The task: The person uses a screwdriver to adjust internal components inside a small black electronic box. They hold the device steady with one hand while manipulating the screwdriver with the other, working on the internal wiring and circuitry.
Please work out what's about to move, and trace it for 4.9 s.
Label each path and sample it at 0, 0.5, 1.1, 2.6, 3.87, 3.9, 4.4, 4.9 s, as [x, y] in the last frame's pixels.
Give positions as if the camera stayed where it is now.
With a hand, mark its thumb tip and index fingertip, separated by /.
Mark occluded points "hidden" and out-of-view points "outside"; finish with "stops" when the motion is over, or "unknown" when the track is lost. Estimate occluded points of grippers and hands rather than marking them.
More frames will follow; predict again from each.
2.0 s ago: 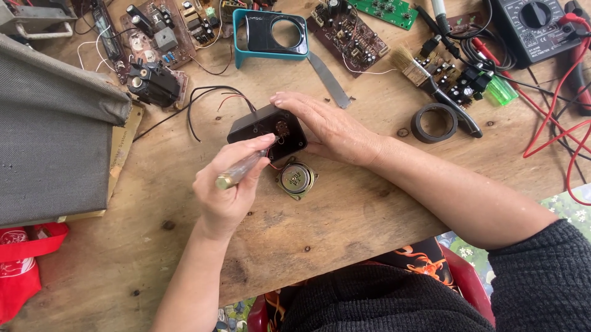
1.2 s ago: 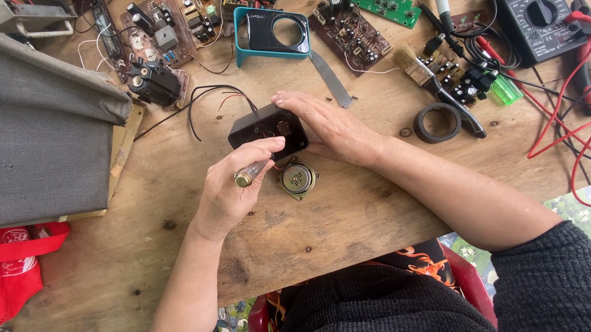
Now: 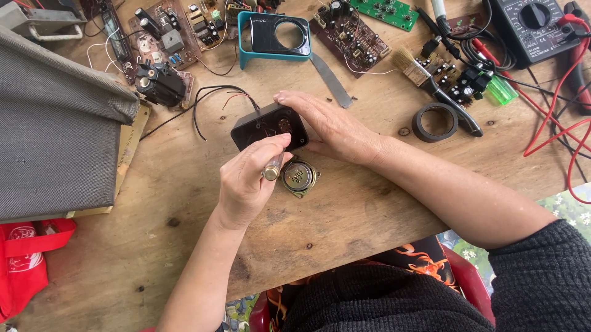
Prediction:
clear-handled screwdriver: [274, 165] [272, 159] [255, 150] [292, 152] [253, 149] [253, 148] [266, 136] [277, 132]
small black speaker box: [270, 130] [268, 129] [266, 131] [244, 137] [252, 135] [252, 133] [259, 128] [260, 126]
left hand: [295, 152]/[286, 147] [290, 151]/[282, 144] [270, 146]/[262, 132] [286, 153]/[277, 151] [263, 158]/[229, 112] [263, 158]/[229, 111] [264, 155]/[233, 110] [263, 154]/[233, 107]
right hand: [303, 144]/[277, 100] [300, 146]/[275, 99] [293, 149]/[274, 96] [281, 159]/[272, 140] [271, 150]/[252, 148] [270, 150]/[253, 148] [278, 142]/[269, 139] [290, 136]/[280, 132]

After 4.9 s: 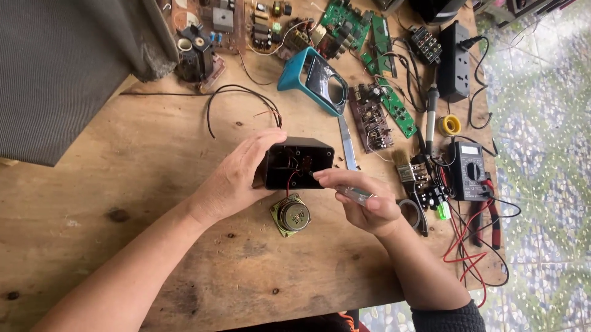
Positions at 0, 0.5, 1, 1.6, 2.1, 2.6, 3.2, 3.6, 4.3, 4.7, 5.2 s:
clear-handled screwdriver: [347, 191] [348, 189] [345, 191] [343, 187] [341, 189] [347, 187] [349, 188] [346, 190] [366, 184] [352, 187] [352, 184]
right hand: [343, 195]/[371, 201] [344, 193]/[365, 199] [339, 193]/[354, 206] [333, 189]/[354, 190] [330, 192]/[351, 193] [341, 193]/[375, 188] [343, 192]/[368, 193] [335, 191]/[356, 197] [360, 190]/[404, 184] [341, 190]/[367, 190] [339, 188]/[371, 183]

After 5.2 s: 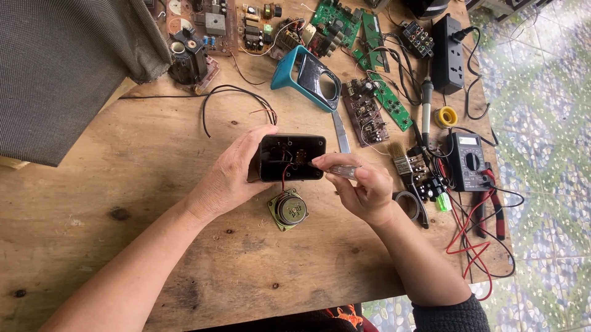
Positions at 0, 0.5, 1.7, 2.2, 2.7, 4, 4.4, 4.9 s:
clear-handled screwdriver: [339, 170] [342, 170] [330, 163] [334, 157] [331, 163] [333, 160] [336, 158] [331, 157]
right hand: [329, 176]/[356, 166] [335, 176]/[371, 172] [322, 166]/[361, 152] [326, 165]/[352, 144] [327, 171]/[345, 155] [323, 163]/[346, 147] [320, 161]/[358, 142] [330, 162]/[341, 147]

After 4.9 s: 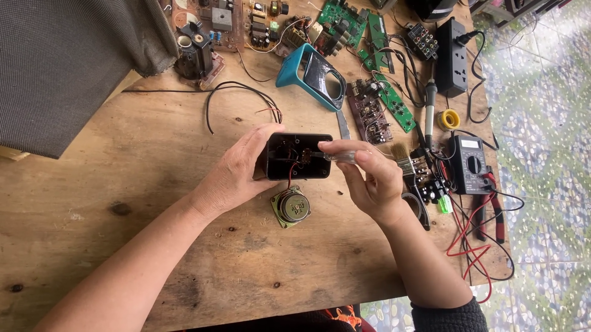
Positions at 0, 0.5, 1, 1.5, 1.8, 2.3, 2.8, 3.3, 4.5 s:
right hand: [337, 162]/[351, 147] [326, 163]/[356, 147] [348, 165]/[347, 153] [334, 164]/[357, 149] [343, 161]/[328, 147] [322, 171]/[349, 161] [334, 168]/[355, 150] [339, 171]/[341, 160] [336, 162]/[362, 137]

